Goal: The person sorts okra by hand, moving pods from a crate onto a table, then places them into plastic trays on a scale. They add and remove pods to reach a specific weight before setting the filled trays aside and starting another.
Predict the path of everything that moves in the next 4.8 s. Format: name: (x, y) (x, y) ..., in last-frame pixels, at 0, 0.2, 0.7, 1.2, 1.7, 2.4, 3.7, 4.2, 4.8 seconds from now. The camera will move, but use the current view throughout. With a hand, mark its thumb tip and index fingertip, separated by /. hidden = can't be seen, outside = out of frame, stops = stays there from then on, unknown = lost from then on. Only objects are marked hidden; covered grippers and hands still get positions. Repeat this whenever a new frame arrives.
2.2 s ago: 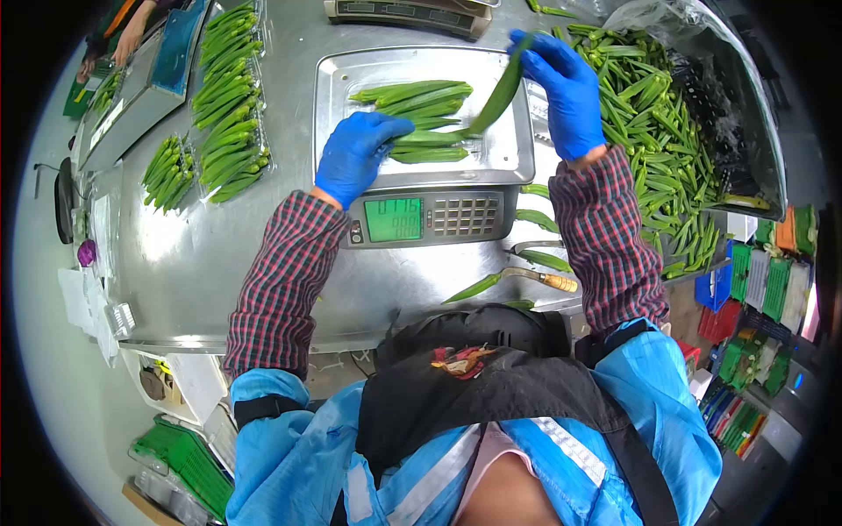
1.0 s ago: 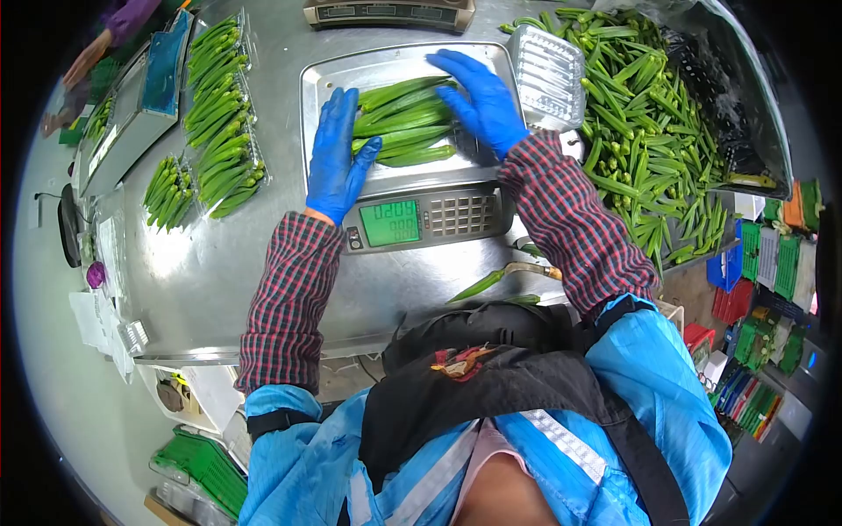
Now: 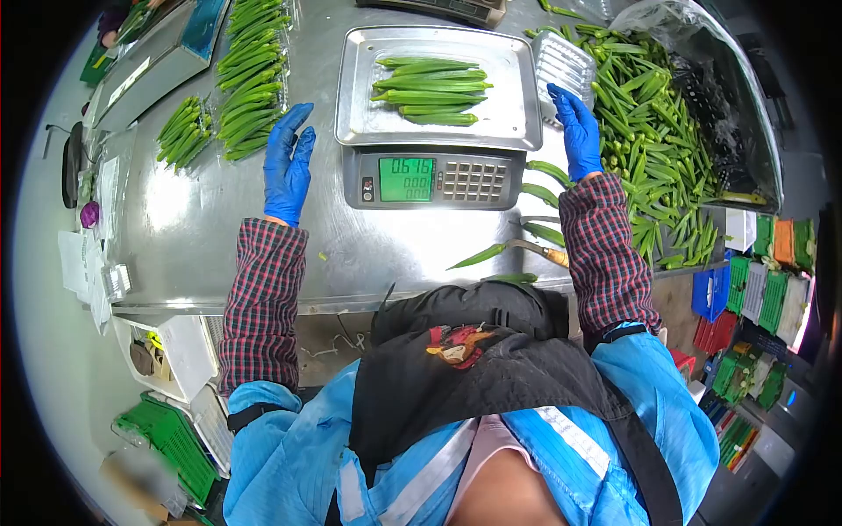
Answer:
okra pod: hidden hidden hidden hidden (431, 64) (385, 55) (403, 57) (456, 62) (436, 70)
left hand: (311, 132)/(308, 108) (315, 133)/(315, 109) (341, 125)/(342, 99) (387, 79)/(393, 60) (436, 64)/(446, 43) (392, 62)/(396, 45) (396, 66)/(397, 50) (421, 69)/(429, 38) (351, 102)/(354, 82)
right hand: (559, 97)/(551, 86) (574, 114)/(567, 102) (600, 161)/(596, 148) (509, 73)/(502, 61) (480, 63)/(474, 56) (628, 132)/(632, 127) (472, 65)/(471, 56) (515, 68)/(494, 55) (598, 150)/(609, 135)

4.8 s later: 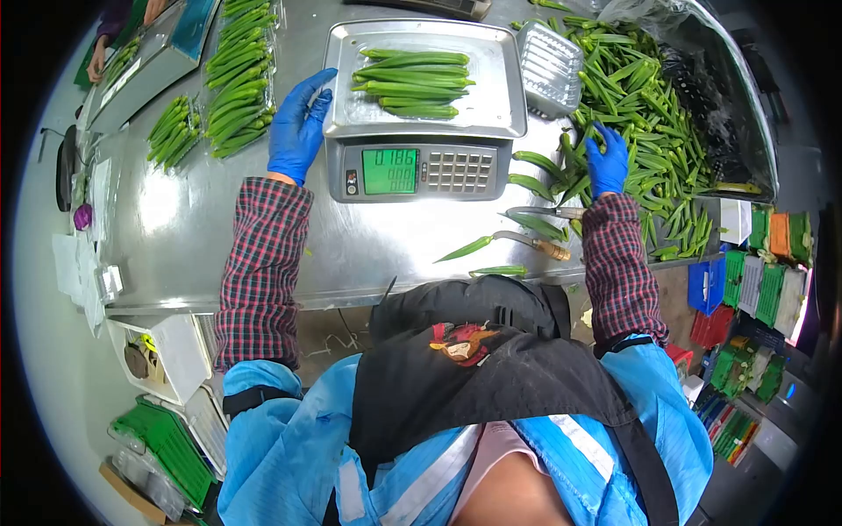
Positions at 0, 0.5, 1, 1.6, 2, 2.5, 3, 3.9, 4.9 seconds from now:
clear plastic tray of okra: (413, 83) (413, 83) (413, 83) (414, 85) (398, 70) (253, 23) (248, 26) (248, 26) hidden
left hand: (331, 93)/(334, 73) (417, 87)/(416, 52) (345, 74)/(351, 58) (352, 71)/(356, 55) (300, 57)/(308, 46) (204, 177)/(190, 170) (208, 175)/(196, 168) (270, 105)/(251, 87) (549, 74)/(583, 68)
right hand: (586, 139)/(597, 123) (422, 100)/(448, 55) (480, 75)/(485, 54) (482, 74)/(481, 67) (455, 48)/(452, 48) outside (275, 4)/(281, 5) (602, 124)/(602, 112) (598, 142)/(602, 131)

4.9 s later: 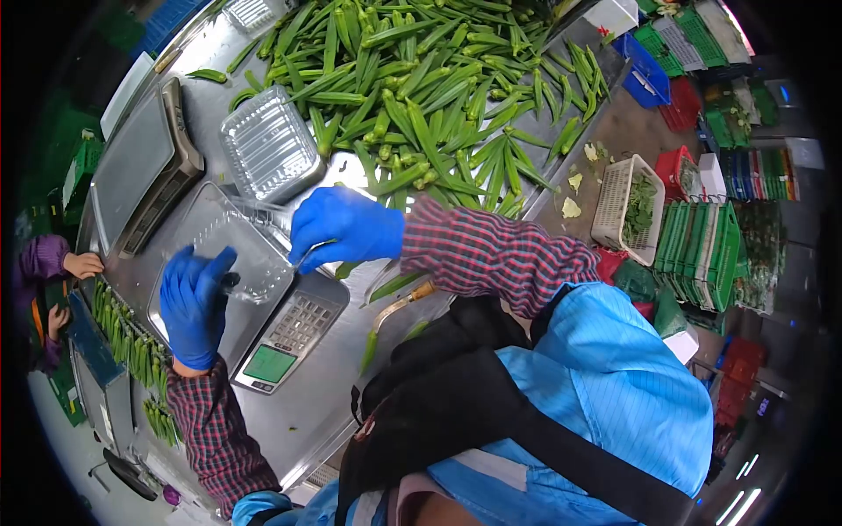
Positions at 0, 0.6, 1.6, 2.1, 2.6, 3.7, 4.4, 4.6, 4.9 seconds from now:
clear plastic tray: (250, 256) (199, 290) stops
okra pod: hidden (454, 88) (450, 145) (593, 89) (571, 77) hidden hidden hidden hidden
left hand: (215, 276)/(213, 245) (301, 252)/(291, 217) (412, 116)/(422, 111) (414, 134)/(417, 127) (431, 126)/(429, 120) (356, 138)/(352, 119) (331, 95)/(333, 49) (334, 99)/(336, 50) (336, 96)/(342, 45)
right hand: (309, 256)/(299, 244) (474, 84)/(476, 75) (481, 160)/(480, 160) (595, 101)/(594, 99) (570, 90)/(578, 76) (450, 84)/(416, 51) (437, 76)/(417, 63) (434, 73)/(421, 65) (442, 78)/(436, 73)

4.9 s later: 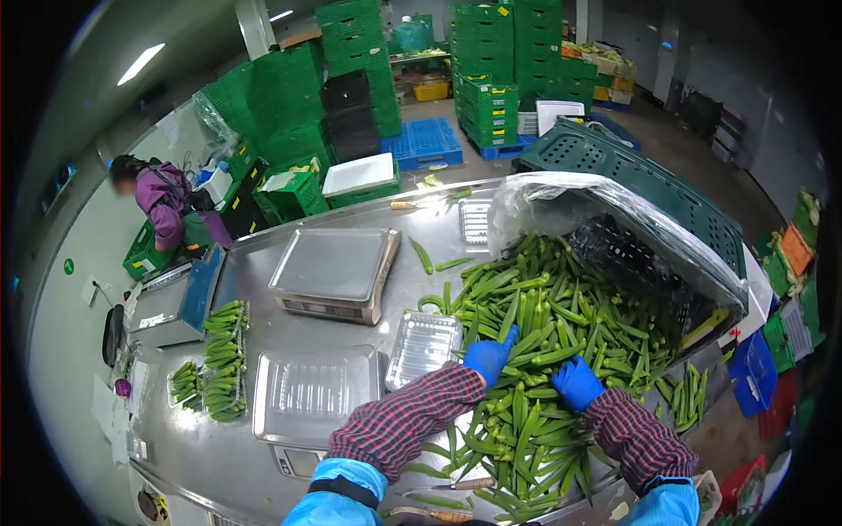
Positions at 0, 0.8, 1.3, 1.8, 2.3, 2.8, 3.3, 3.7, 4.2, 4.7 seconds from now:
bunch of okra pods: hidden (397, 466) (351, 489) (288, 397) (302, 383) (310, 385) (297, 380) (291, 382) (299, 382) (304, 395)
left hand: (490, 360)/(515, 327) (396, 501)/(384, 470) (352, 507)/(337, 478) (305, 430)/(300, 408) (280, 423)/(283, 401) (283, 385)/(268, 354) (275, 386)/(251, 358) (270, 385)/(247, 359) (284, 376)/(287, 363) (290, 385)/(292, 368)
right hand: (565, 387)/(563, 380) (388, 497)/(392, 474) (339, 513)/(343, 479) (282, 433)/(287, 410) (305, 387)/(292, 359) (322, 392)/(338, 371) (303, 372)/(306, 353) (290, 377)/(284, 360) (316, 362)/(322, 343) (302, 379)/(303, 363)

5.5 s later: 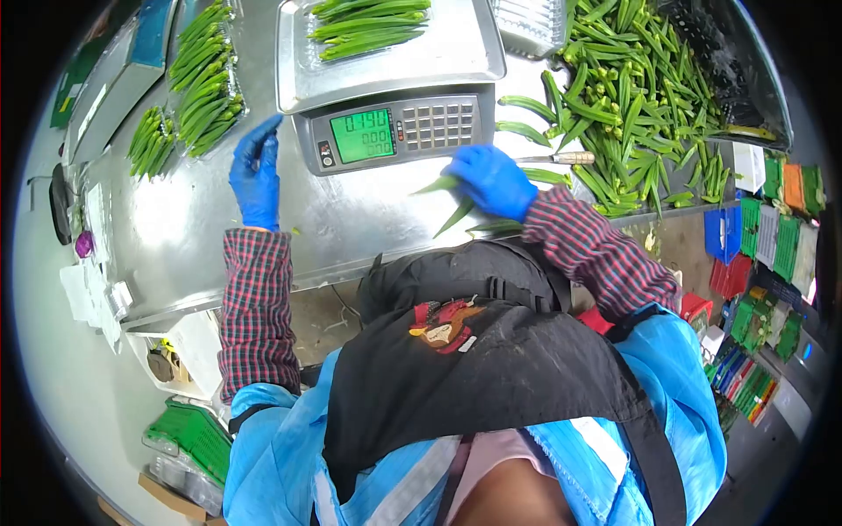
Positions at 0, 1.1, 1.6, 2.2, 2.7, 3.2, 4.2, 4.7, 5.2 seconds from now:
clear plastic tray: (370, 25) (370, 25) (370, 25) (370, 25) (370, 25) (370, 25) (361, 25) (364, 26) (219, 22)
bunch of okra pods: (370, 25) (370, 25) (370, 25) (370, 25) (370, 25) (370, 25) (358, 23) (360, 24) (216, 23)
okra pod: hidden hidden outside outside outside (537, 19) hidden hidden hidden
left hand: (272, 138)/(271, 120) (283, 93)/(288, 70) (330, 14)/outside (327, 16)/(334, 5) (337, 5)/outside (257, 72)/(260, 55) (300, 58)/(297, 31) (311, 41)/(296, 15) (184, 152)/(164, 167)
right hand: (460, 191)/(447, 183) (438, 42)/(430, 31) outside outside outside (560, 45)/(558, 34) (413, 5)/outside (433, 11)/(434, 9) outside

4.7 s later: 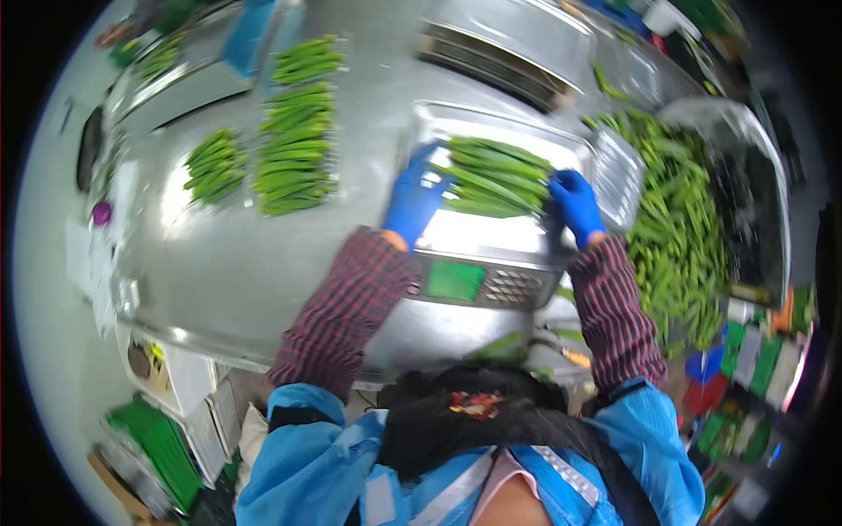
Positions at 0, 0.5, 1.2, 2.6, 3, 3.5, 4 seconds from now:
clear plastic tray: (493, 178) (343, 87) (301, 50) hidden hidden hidden hidden
clear plastic tray: hidden hidden hidden (620, 182) (615, 180) (598, 157) (493, 182)
bunch of okra pods: (493, 178) (342, 87) (301, 50) hidden hidden hidden hidden
left hand: (451, 183)/(443, 141) (269, 220)/(237, 220) (290, 147)/(268, 152) (552, 227)/(549, 184) (562, 220)/(564, 183) (606, 221)/(656, 204) (565, 295)/(592, 257)
right hand: (550, 182)/(549, 176) (404, 64)/(396, 61) (356, 44)/(368, 33) (607, 224)/(607, 218) (606, 218)/(609, 213) (641, 232)/(647, 225) (672, 295)/(683, 278)

